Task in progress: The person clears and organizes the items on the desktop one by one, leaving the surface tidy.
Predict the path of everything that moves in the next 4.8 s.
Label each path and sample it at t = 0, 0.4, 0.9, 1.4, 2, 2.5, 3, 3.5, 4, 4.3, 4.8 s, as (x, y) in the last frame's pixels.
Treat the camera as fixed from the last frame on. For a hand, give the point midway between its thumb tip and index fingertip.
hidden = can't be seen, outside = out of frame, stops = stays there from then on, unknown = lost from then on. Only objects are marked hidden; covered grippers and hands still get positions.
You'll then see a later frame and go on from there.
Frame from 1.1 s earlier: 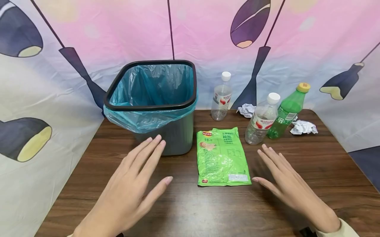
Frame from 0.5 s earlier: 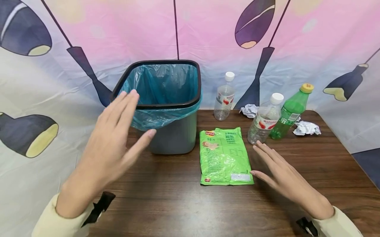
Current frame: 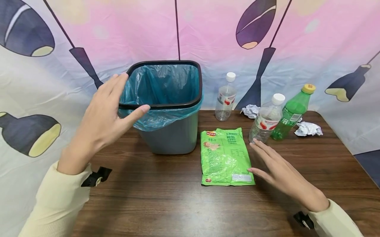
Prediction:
green chip bag: (226, 157) (226, 157) (226, 157) (226, 157) (226, 156) (226, 156) (226, 156) (225, 155) (225, 154) (226, 151) (232, 143)
right hand: (245, 157) (242, 152) (236, 153) (233, 156) (232, 157) (232, 155) (232, 155) (235, 153) (238, 149) (241, 146) (247, 139)

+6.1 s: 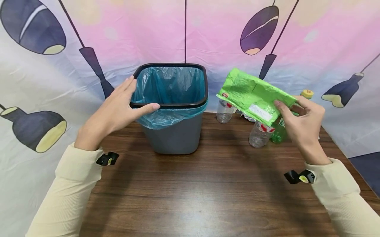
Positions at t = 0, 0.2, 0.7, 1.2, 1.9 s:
green chip bag: (254, 95) (255, 85) (243, 63) (227, 52) (193, 65)
right hand: (274, 99) (274, 88) (264, 66) (248, 56) (213, 59)

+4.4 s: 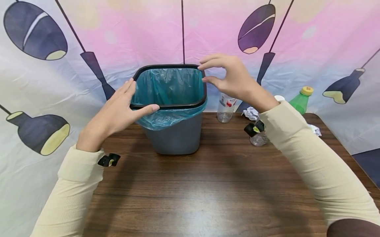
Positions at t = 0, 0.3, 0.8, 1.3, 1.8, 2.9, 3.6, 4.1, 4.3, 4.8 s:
clear plastic bottle with white cap: (259, 136) (259, 136) (259, 136) (259, 136) (259, 136) (259, 136) (259, 136) (259, 136) (266, 123) (266, 123)
right hand: (196, 74) (209, 72) (230, 71) (254, 73) (271, 81) (274, 105) (271, 112) (270, 115) (266, 118) (264, 120)

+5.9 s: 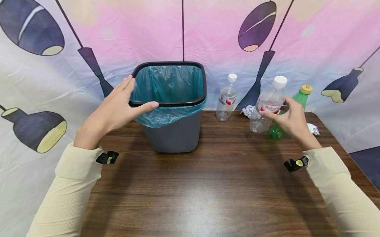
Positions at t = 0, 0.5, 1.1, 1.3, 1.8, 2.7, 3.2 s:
clear plastic bottle with white cap: (267, 106) (272, 88) (279, 63) (280, 55) (278, 39) (252, 30) (235, 34)
right hand: (263, 105) (265, 89) (269, 67) (268, 63) (265, 41) (240, 31) (227, 37)

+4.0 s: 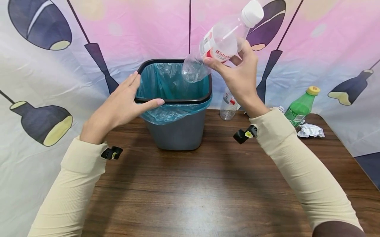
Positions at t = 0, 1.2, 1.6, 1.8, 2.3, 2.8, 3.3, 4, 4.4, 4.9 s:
clear plastic bottle with white cap: (219, 44) (205, 58) (202, 65) (186, 95) hidden hidden hidden hidden hidden hidden
right hand: (211, 48) (198, 61) (197, 61) (199, 60) (207, 60) (220, 59) (232, 66) (240, 76) (239, 81) (239, 85)

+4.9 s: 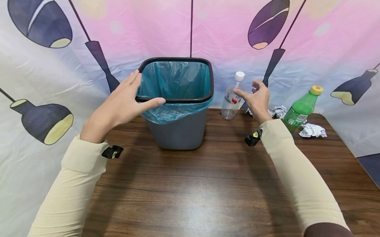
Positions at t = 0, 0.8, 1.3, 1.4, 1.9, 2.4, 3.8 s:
clear plastic bottle with white cap: (233, 97) (233, 97) (233, 97) (233, 97) (234, 96) (238, 91) (245, 61)
right hand: (241, 84) (235, 88) (235, 89) (235, 89) (236, 89) (241, 84) (248, 58)

